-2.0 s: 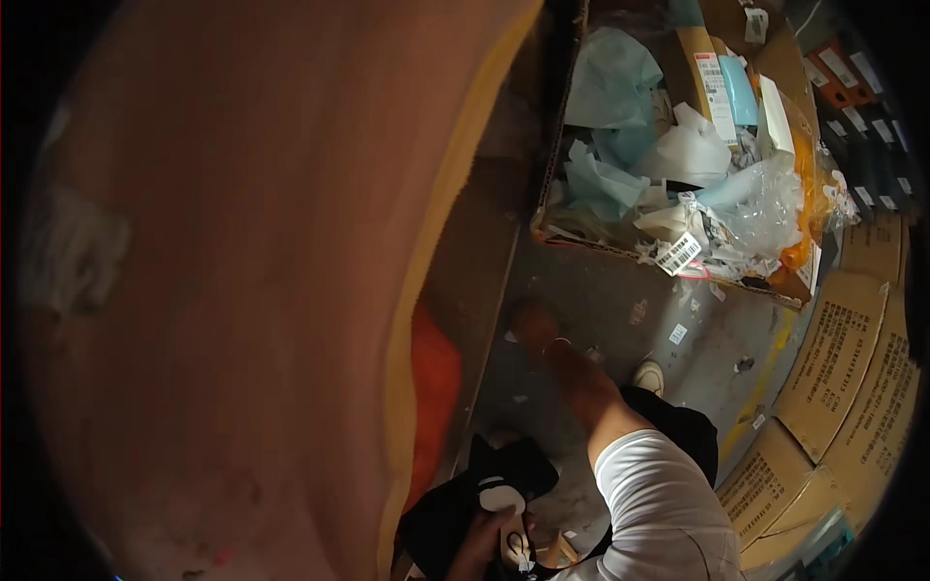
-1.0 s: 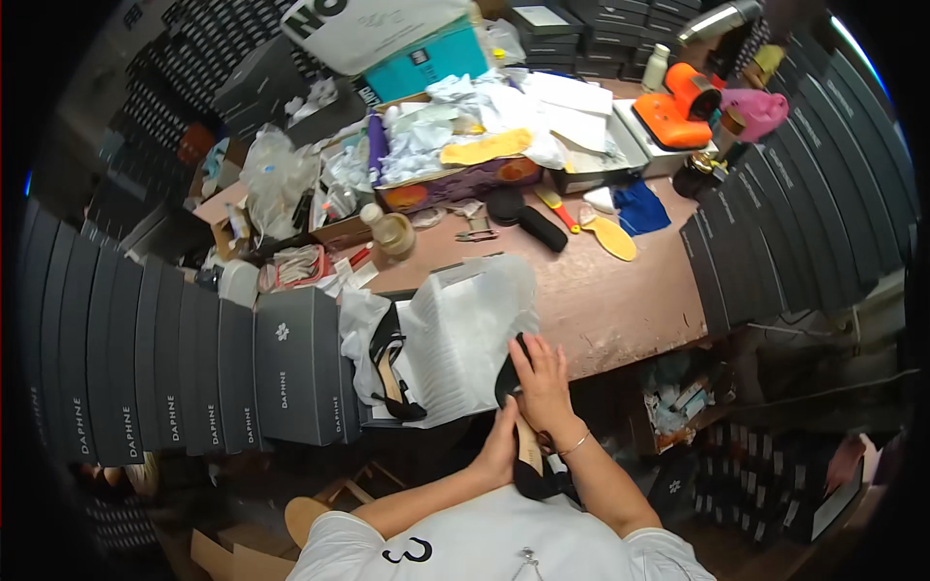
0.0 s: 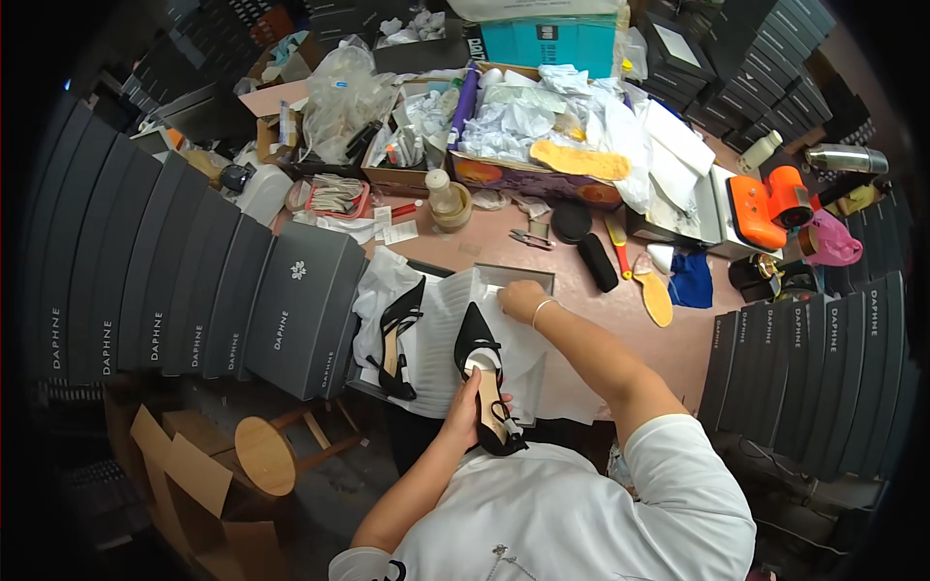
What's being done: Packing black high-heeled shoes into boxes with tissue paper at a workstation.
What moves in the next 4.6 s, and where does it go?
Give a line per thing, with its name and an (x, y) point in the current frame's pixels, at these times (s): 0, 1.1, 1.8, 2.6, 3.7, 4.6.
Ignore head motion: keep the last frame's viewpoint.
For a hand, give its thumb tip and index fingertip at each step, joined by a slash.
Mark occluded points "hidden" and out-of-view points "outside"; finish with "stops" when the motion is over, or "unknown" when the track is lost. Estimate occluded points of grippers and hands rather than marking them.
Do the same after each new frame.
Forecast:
black high-heeled shoe: (485, 378) (496, 385) (496, 360) (480, 348) (488, 334) (488, 334)
black high-heeled shoe: (398, 338) (398, 338) (411, 349) (420, 366) (442, 321) (408, 380)
black polishing sponge: (597, 263) (597, 263) (597, 263) (597, 263) (581, 243) (472, 320)
left hand: (471, 367)/(495, 372) (461, 365)/(515, 385) (389, 371)/(386, 348) (420, 391)/(428, 383) (450, 335)/(457, 335) (429, 389)/(429, 384)
right hand: (503, 302)/(506, 299) (476, 364)/(484, 299) (504, 389)/(486, 374) (482, 386)/(480, 386) (585, 265)/(597, 241) (479, 354)/(458, 329)

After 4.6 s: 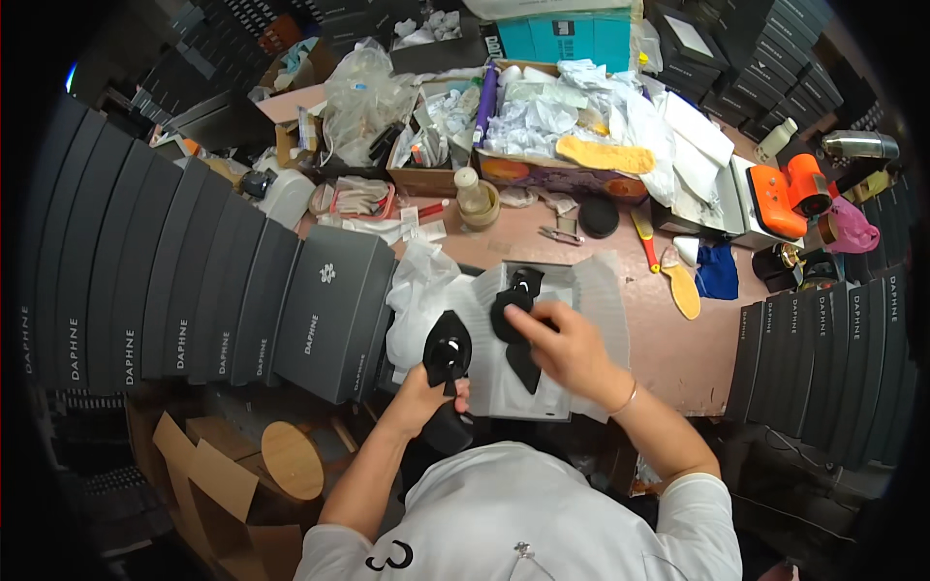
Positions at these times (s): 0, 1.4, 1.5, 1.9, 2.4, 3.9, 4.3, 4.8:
black high-heeled shoe: (523, 331) (497, 346) (485, 344) (468, 382) (456, 350) (633, 359) (557, 408) (510, 370)
black high-heeled shoe: (448, 378) (420, 350) stops
black polishing sponge: (511, 315) (557, 358) (542, 326) (493, 325) (630, 267) stops
white translucent shoe bag: (538, 389) (538, 389) (538, 389) (538, 389) (538, 389) (525, 271) (438, 260) (502, 361)
left hand: (469, 386)/(469, 381) (512, 380)/(503, 350) (496, 388)/(483, 359) (486, 392)/(479, 364) (447, 332)/(465, 329) (427, 214)/(404, 222) (440, 326)/(451, 268) (524, 457)/(555, 448)
right hand: (521, 349)/(501, 324) (580, 379)/(568, 351) (557, 375)/(533, 356) (530, 348)/(508, 330) (603, 246)/(615, 213) (671, 419)/(619, 348) (645, 477)/(555, 400) (501, 380)/(491, 369)

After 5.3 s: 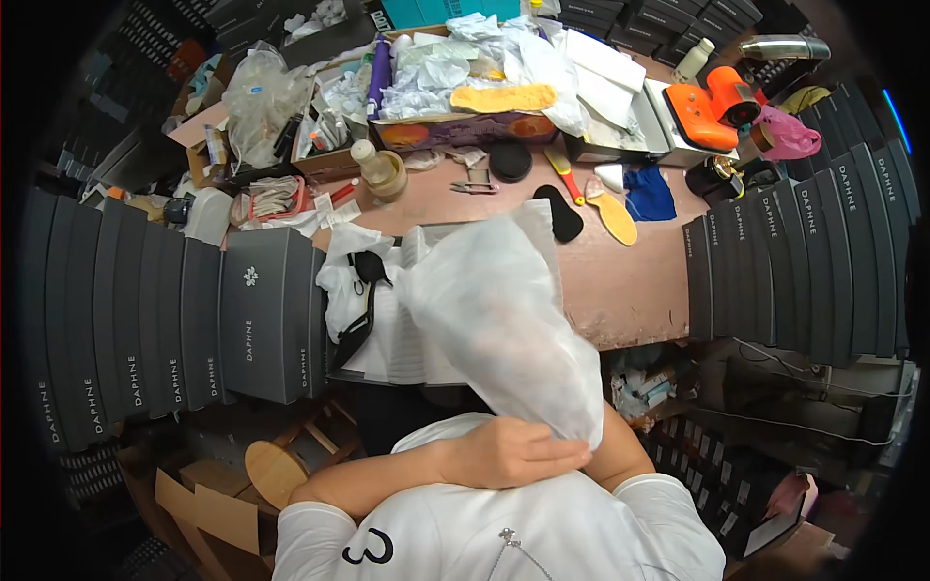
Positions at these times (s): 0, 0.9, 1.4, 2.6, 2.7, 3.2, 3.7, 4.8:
black high-heeled shoe: (487, 305) hidden hidden hidden hidden (600, 266) stops
black high-heeled shoe: (359, 308) (371, 285) (405, 375) (465, 325) (462, 317) (470, 289) (408, 278) (432, 296)
white translucent shoe bag: (501, 327) (623, 280) (611, 278) stops
white translucent shoe bag: (344, 273) (344, 273) (344, 273) (381, 252) (367, 247) (446, 287) (433, 298) (464, 333)
left hand: (550, 461)/(583, 453) (378, 319)/(366, 311) (390, 383)/(397, 358) (384, 317)/(398, 287) (384, 322)/(399, 289) (465, 394)/(475, 375) (480, 435)/(474, 403) (404, 380)/(414, 377)
right hand: (499, 311)/(479, 305) (609, 325)/(610, 316) (463, 386)/(429, 365) (547, 321)/(499, 323) (541, 315)/(494, 316) (521, 288)/(482, 265) (411, 325)/(401, 278) (471, 291)/(470, 279)

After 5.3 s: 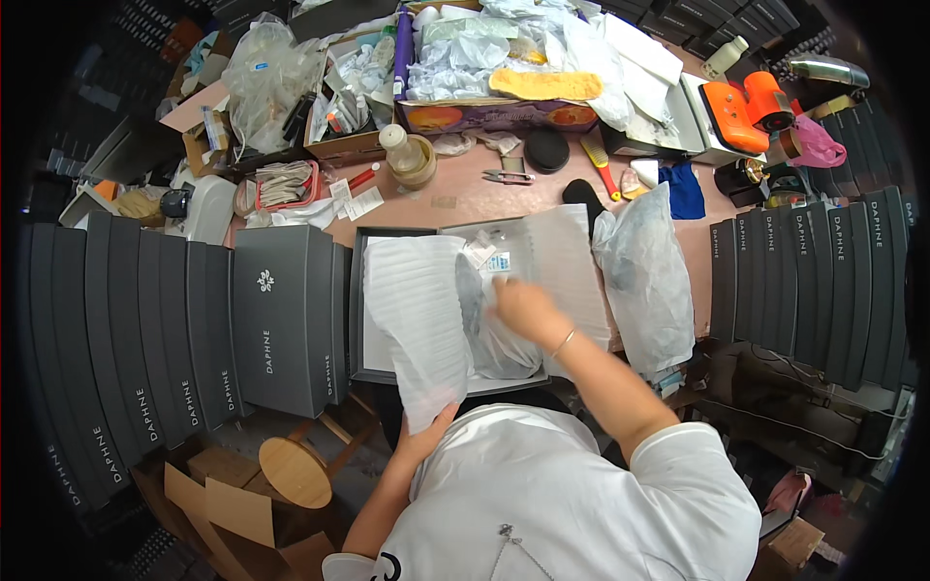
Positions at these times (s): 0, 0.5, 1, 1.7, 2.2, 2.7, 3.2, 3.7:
black high-heeled shoe: (634, 264) (634, 264) (634, 264) (462, 311) (495, 273) hidden hidden hidden
white translucent shoe bag: (645, 279) (645, 279) (635, 276) (473, 316) (489, 279) hidden hidden hidden
white ribbed foam sheet: (472, 312) (486, 310) (509, 296) (538, 281) (538, 281) (485, 292) hidden hidden
gray shoebox lid: (382, 308) (382, 308) (382, 308) (382, 308) (382, 308) (389, 307) (524, 304) (480, 302)
gray shoebox base: (497, 308) (497, 308) (497, 308) (497, 308) (497, 308) (497, 308) (473, 304) (469, 319)
left hand: (453, 406)/(448, 389) (463, 380)/(465, 347) (520, 313)/(520, 284) (467, 304)/(465, 278) (509, 295)/(493, 279) (435, 353)/(421, 338) (472, 363)/(445, 327) (434, 311)/(450, 308)
right hand: (492, 305)/(499, 285) (485, 354)/(484, 339) (671, 332)/(688, 315) (503, 449)/(474, 437) (505, 334)/(521, 305) (501, 320)/(504, 278) (547, 311)/(550, 295) (502, 329)/(524, 286)

